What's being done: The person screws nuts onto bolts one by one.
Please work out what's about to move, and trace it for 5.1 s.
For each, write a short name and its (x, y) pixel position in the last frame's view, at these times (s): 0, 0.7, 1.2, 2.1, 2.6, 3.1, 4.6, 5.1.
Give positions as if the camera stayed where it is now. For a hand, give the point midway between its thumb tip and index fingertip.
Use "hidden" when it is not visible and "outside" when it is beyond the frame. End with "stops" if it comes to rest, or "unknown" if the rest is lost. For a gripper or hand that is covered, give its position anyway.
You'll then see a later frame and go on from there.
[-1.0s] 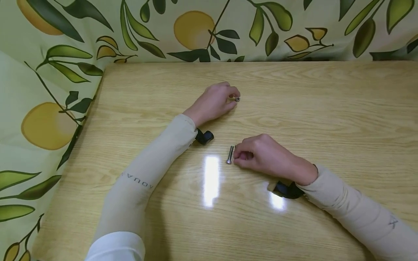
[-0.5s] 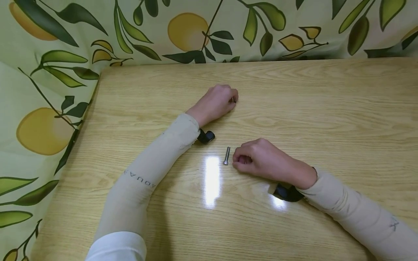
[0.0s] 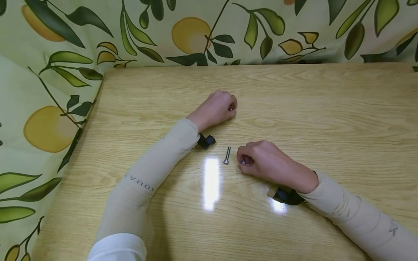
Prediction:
silver socket-head bolt: (243, 162) (240, 142) (241, 127) (234, 125) stops
left hand: (237, 109) (227, 118) (227, 123) stops
right hand: (244, 165) (250, 142) (250, 126) (245, 124) stops

